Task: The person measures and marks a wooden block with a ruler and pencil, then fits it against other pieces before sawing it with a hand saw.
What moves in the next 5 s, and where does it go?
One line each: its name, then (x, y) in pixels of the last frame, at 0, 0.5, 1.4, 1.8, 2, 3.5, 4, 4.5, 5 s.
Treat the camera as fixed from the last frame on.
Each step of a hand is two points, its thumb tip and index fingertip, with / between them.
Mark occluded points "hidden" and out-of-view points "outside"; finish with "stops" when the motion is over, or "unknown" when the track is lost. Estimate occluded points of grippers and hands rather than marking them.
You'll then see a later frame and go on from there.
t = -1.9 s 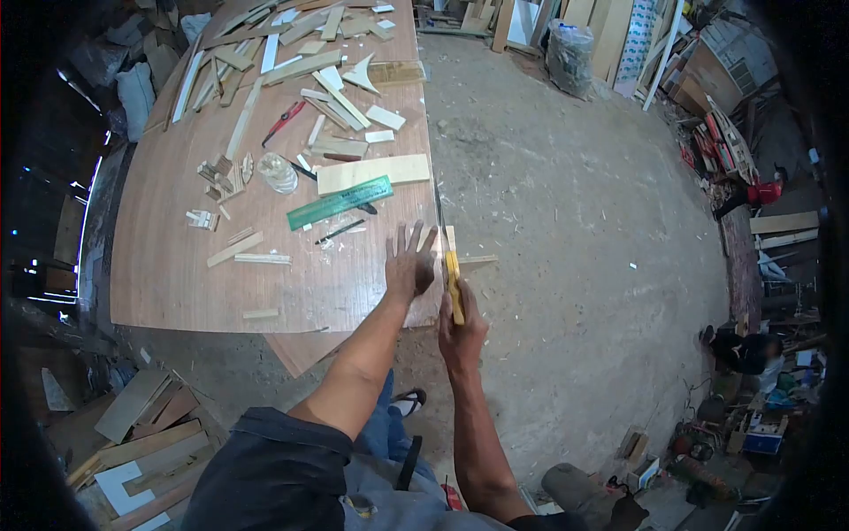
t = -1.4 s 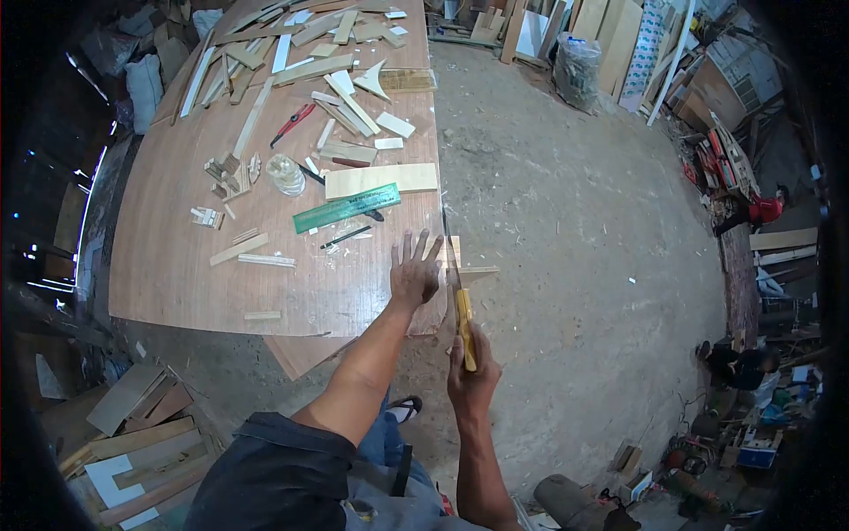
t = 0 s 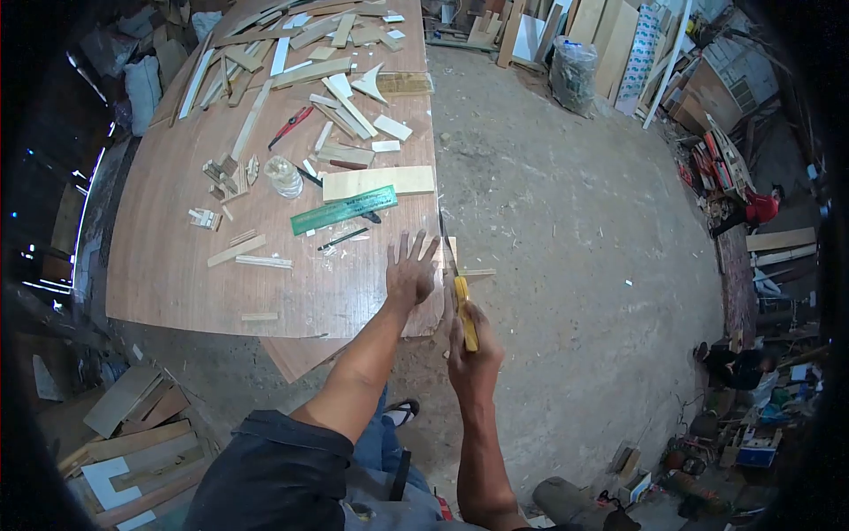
hand saw with yellow handle: (459, 279) (454, 248) (454, 294) (455, 281) (449, 257) (453, 281) (457, 283) (451, 242) (455, 258)
left hand: (433, 265)/(435, 238) (434, 264)/(437, 236) (432, 260)/(436, 234) (434, 260)/(436, 234) (432, 259)/(435, 233) (433, 227)/(433, 224) stops
right hand: (456, 316)/(468, 297) (451, 278)/(462, 265) (449, 341)/(461, 325) (452, 323)/(463, 307) (445, 293)/(454, 276) (450, 330)/(462, 310) (453, 328)/(465, 310) (450, 279)/(459, 264) (451, 297)/(464, 280)

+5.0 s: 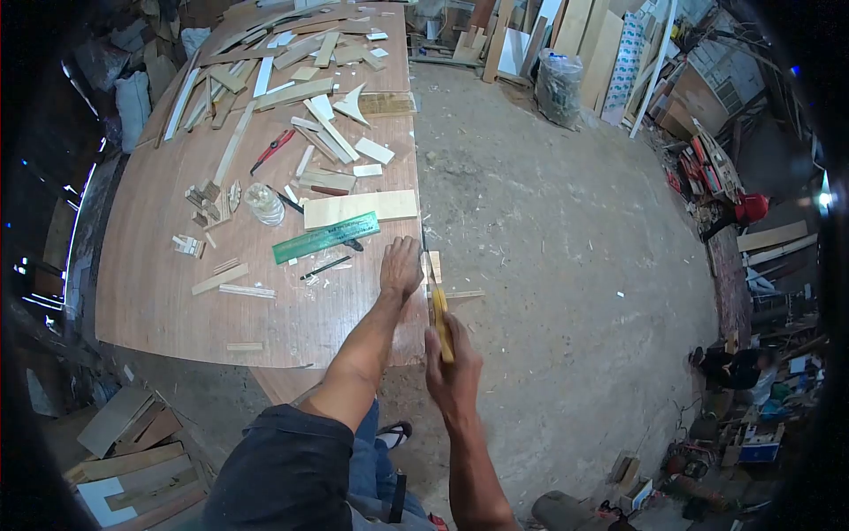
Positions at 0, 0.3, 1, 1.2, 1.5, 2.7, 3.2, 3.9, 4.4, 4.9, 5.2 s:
hand saw with yellow handle: (436, 291) (436, 284) (433, 272) (436, 301) (435, 302) (436, 296) (435, 284) (437, 287) (433, 283) (437, 304) (434, 296)
right hand: (433, 331)/(446, 313) (433, 321)/(446, 303) (432, 315)/(445, 299) (432, 342)/(445, 327) (434, 343)/(444, 327) (430, 325)/(443, 310) (433, 317)/(445, 300) (436, 326)/(446, 310) (424, 315)/(436, 298) (433, 354)/(452, 330) (424, 330)/(441, 311)

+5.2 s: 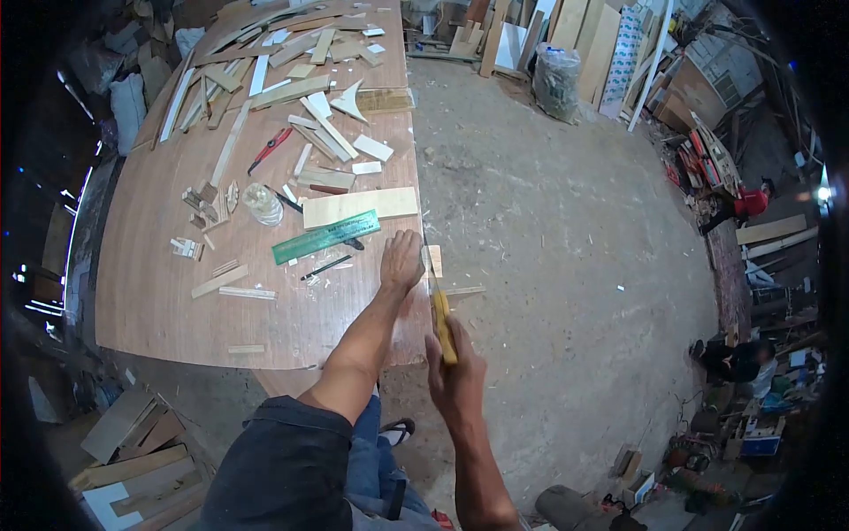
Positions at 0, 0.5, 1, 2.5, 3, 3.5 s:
hand saw with yellow handle: (438, 296) (435, 279) (441, 299) (437, 280) (446, 298) (445, 290)
right hand: (428, 331)/(445, 311) (427, 312)/(440, 297) (437, 342)/(451, 327) (431, 307)/(446, 292) (442, 334)/(455, 316) (442, 323)/(453, 308)

